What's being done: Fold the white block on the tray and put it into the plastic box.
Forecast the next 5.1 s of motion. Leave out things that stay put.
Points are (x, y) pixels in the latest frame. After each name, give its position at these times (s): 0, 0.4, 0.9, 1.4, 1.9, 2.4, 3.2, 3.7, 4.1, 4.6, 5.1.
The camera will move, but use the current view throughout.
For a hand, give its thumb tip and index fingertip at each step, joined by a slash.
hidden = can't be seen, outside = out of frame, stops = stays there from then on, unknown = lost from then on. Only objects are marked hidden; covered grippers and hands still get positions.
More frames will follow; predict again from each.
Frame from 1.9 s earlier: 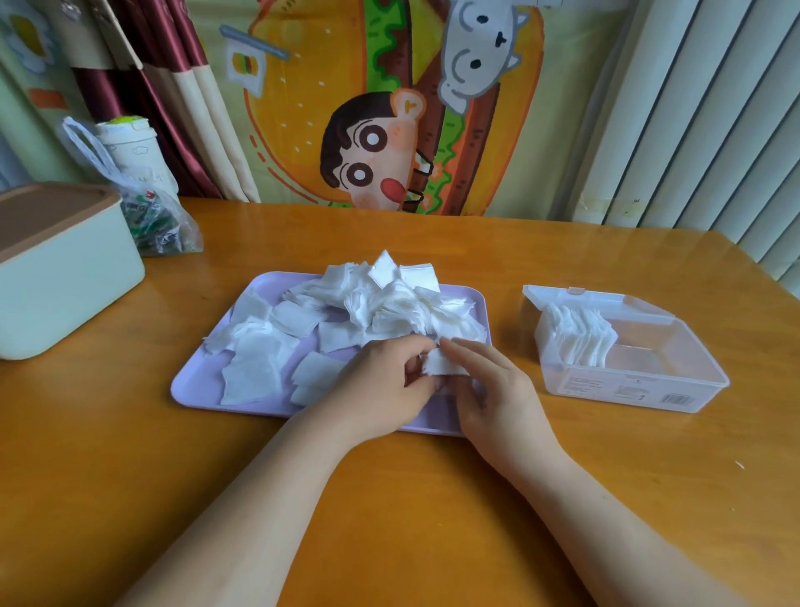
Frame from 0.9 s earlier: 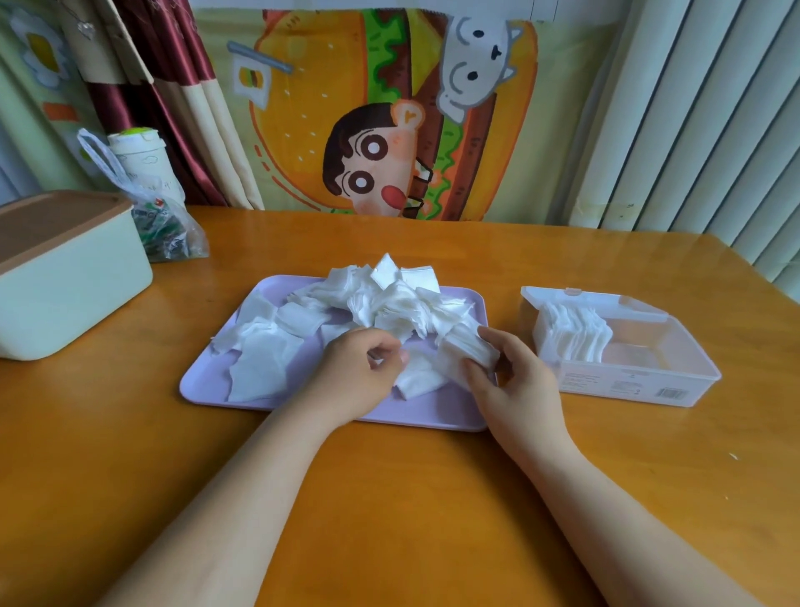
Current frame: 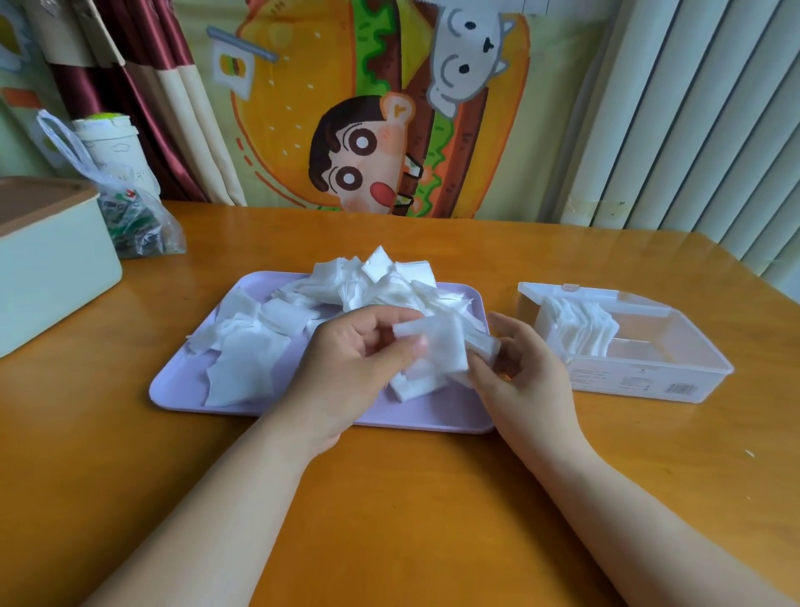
stack of white cotton pads: (480, 344) (460, 351) (442, 363) (449, 357) (467, 356) (468, 352) (440, 360) (440, 367) (451, 356) (488, 338) (489, 339)
white cotton pad: (431, 345) (439, 376) (437, 376) hidden hidden hidden hidden hidden hidden hidden hidden
white cotton pad: (419, 384) hidden hidden hidden (419, 379) (406, 366) (428, 373) (440, 367) hidden hidden hidden
small bunch of white cotton pads: hidden hidden hidden hidden hidden hidden hidden hidden (449, 310) (464, 306) (448, 347)
left hand: (418, 344)/(418, 319) (426, 364)/(432, 349) (428, 357)/(423, 348) (438, 373)/(440, 346) (416, 373)/(400, 370) (402, 364)/(413, 322) (435, 385)/(433, 343) (433, 385)/(430, 352) (436, 363)/(439, 344) (451, 314)/(453, 284) (431, 338)/(450, 321)
right hand: (470, 354)/(485, 316) (469, 378)/(460, 339) (448, 357)/(454, 331) (450, 369)/(449, 339) (464, 369)/(470, 348) (471, 358)/(479, 327) (457, 373)/(450, 345) (452, 389)/(436, 334) (451, 371)/(452, 328) (488, 350)/(505, 308) (487, 348)/(506, 306)

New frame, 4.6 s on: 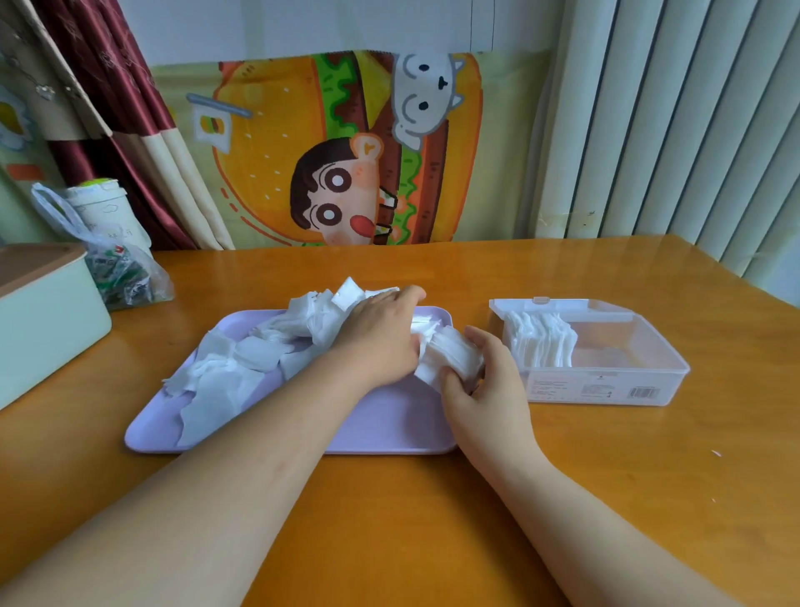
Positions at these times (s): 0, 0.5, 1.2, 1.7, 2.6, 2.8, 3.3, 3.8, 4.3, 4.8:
stack of white cotton pads: (449, 357) (450, 358) (449, 353) (417, 365) (413, 383) (416, 385) (411, 383) (418, 355) (535, 272) (591, 336)
small bunch of white cotton pads: (425, 328) (407, 369) (395, 375) (401, 404) (410, 389) hidden hidden hidden hidden hidden
left hand: (415, 336)/(417, 307) (394, 361)/(412, 343) (394, 377)/(391, 341) (399, 401)/(398, 386) (412, 411)/(402, 387) (410, 411)/(403, 384) (415, 420)/(412, 385) (406, 374)/(418, 354) (511, 285)/(518, 267) (532, 337)/(546, 321)
right hand: (449, 368)/(463, 326) (448, 366)/(464, 325) (440, 369)/(458, 331) (430, 397)/(427, 358) (422, 409)/(411, 346) (417, 410)/(409, 366) (428, 403)/(406, 352) (416, 365)/(439, 316) (537, 277)/(532, 280) (609, 321)/(632, 322)

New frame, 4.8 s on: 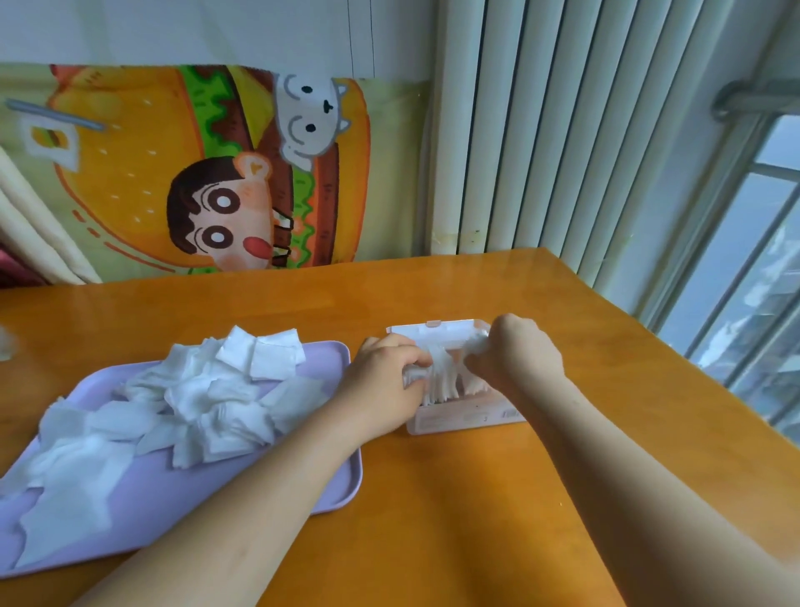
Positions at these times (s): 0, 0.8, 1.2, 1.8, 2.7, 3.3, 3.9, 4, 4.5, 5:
stack of white cotton pads: (295, 400) (295, 400) (295, 400) (304, 397) (318, 383) (334, 371) (340, 402) (337, 406) (338, 416) (301, 444)
small bunch of white cotton pads: hidden hidden hidden hidden hidden (256, 362) (265, 434) (269, 431) (268, 419) (276, 441)
left hand: (418, 374)/(430, 356) (342, 411)/(350, 399) (262, 451)/(280, 446) (289, 409)/(288, 384) (306, 399)/(282, 399) (256, 362)/(255, 344) (262, 416)/(265, 414) (251, 399)/(256, 399) (256, 408)/(263, 383) (266, 430)/(263, 414)
right hand: (483, 351)/(499, 353) (438, 331)/(430, 325) (329, 419)/(326, 399) (299, 394)/(318, 376) (323, 375)/(338, 354) (332, 378)/(331, 385) (338, 408)/(323, 402) (340, 410)/(324, 401) (326, 420)/(321, 401) (316, 428)/(300, 418)

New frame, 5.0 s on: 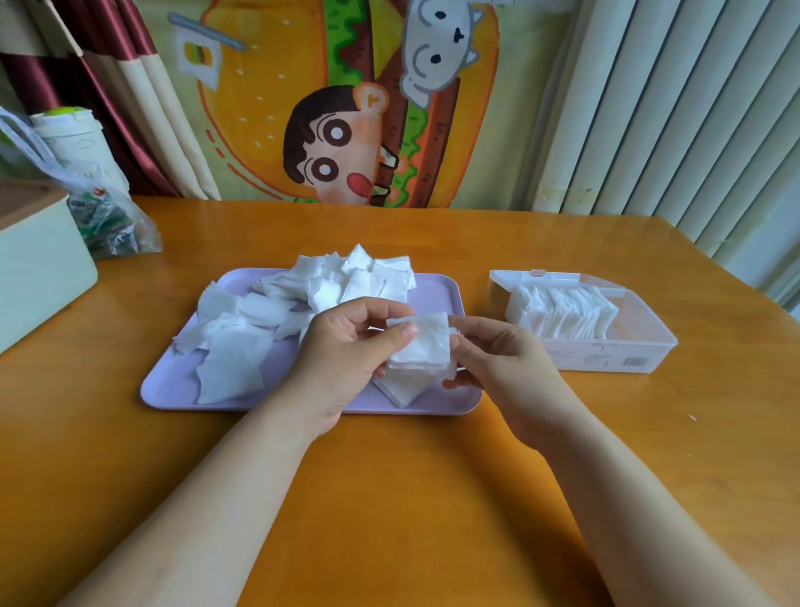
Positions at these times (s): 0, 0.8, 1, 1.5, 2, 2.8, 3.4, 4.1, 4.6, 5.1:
stack of white cotton pads: (431, 353) (422, 350) (423, 348) (421, 351) (423, 345) (456, 346) (449, 330) (420, 343) (420, 344) (479, 316)
white cotton pad: (404, 386) (404, 386) (404, 386) (404, 386) (404, 386) (411, 376) (432, 353) (420, 346) hidden hidden
left hand: (411, 330)/(410, 314) (413, 334)/(408, 317) (412, 335)/(408, 320) (395, 316)/(394, 307) (410, 333)/(403, 314) (415, 376)/(388, 368) (421, 359)/(426, 318) (415, 354)/(405, 324) (411, 360)/(412, 352) (412, 360)/(434, 331)
right hand: (450, 339)/(434, 328) (451, 337)/(433, 331) (453, 333)/(431, 329) (439, 376)/(434, 331) (443, 366)/(442, 325) (471, 340)/(460, 316) (456, 338)/(450, 321) (432, 364)/(424, 334) (442, 355)/(434, 325) (488, 327)/(494, 317)

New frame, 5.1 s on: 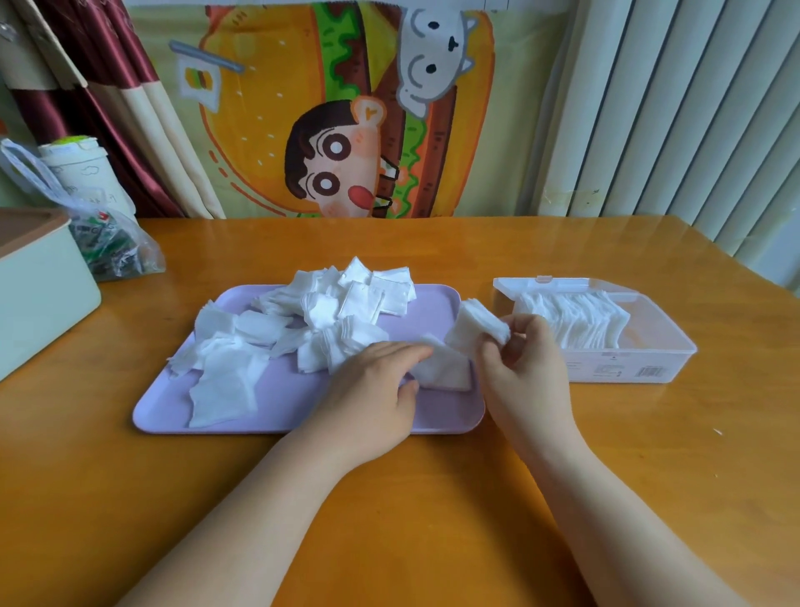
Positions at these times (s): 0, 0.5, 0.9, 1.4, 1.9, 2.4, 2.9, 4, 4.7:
stack of white cotton pads: (478, 328) (479, 331) (477, 331) (469, 325) (462, 326) (466, 333) (457, 340) (425, 350) (458, 330)
white cotton pad: (440, 365) (440, 365) (423, 374) (401, 355) (412, 338) (407, 343) (385, 325) (418, 355) (433, 352)
left hand: (410, 376)/(433, 344) (432, 376)/(418, 322) (424, 392)/(414, 374) (401, 357)/(388, 324) (395, 341)/(404, 323) (400, 346)/(402, 329) (377, 318)/(384, 315) (410, 344)/(406, 335) (408, 353)/(405, 345)
right hand: (488, 339)/(494, 328) (490, 339)/(497, 333) (487, 338)/(495, 331) (481, 335)/(487, 325) (464, 340)/(470, 333) (471, 336)/(466, 326) (467, 341)/(460, 333) (447, 332)/(423, 339) (478, 323)/(466, 329)

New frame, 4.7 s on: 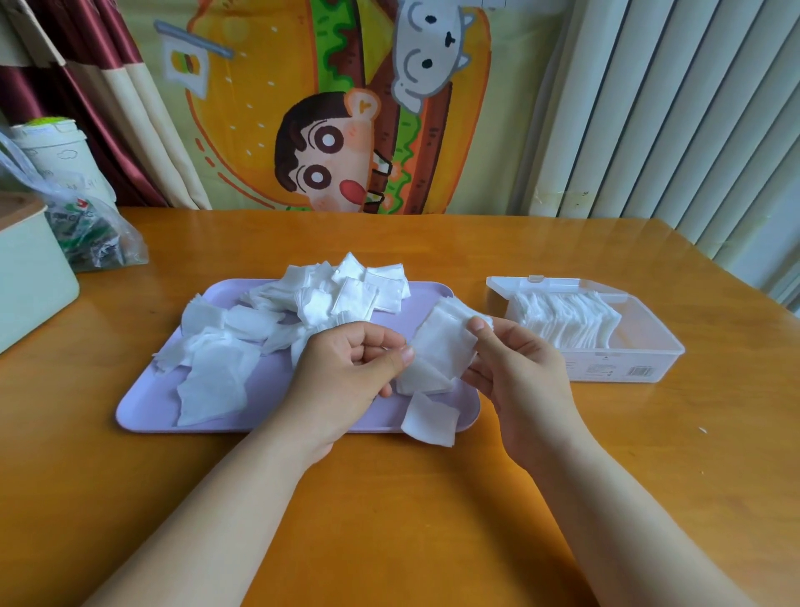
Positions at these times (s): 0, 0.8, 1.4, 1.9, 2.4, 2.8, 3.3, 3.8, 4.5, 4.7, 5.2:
stack of white cotton pads: (455, 328) (430, 343) (425, 360) (420, 360) (421, 362) (418, 351) (459, 338) (455, 340) (425, 360) (430, 347) (482, 335)
white cotton pad: (432, 350) (425, 362) (421, 368) (416, 365) (419, 364) hidden hidden hidden hidden hidden hidden
white cotton pad: (430, 419) (430, 419) (430, 419) (430, 419) (430, 419) (430, 419) (437, 425) (421, 355) (421, 365) (428, 349) hidden
left hand: (405, 350)/(402, 343) (421, 363)/(411, 356) (416, 362)/(417, 348) (418, 362)/(410, 340) (408, 347)/(408, 348) (421, 355)/(404, 316) (451, 415)/(401, 415) (422, 354)/(424, 330) (416, 351)/(409, 343) (418, 345)/(404, 343) (430, 381)/(415, 365)
right hand: (475, 321)/(463, 327) (453, 335)/(435, 346) (445, 339)/(425, 347) (442, 342)/(420, 349) (448, 343)/(423, 351) (422, 354)/(417, 347) (466, 339)/(469, 324) (447, 343)/(439, 334) (446, 346)/(424, 348) (428, 353)/(424, 343) (485, 338)/(493, 322)

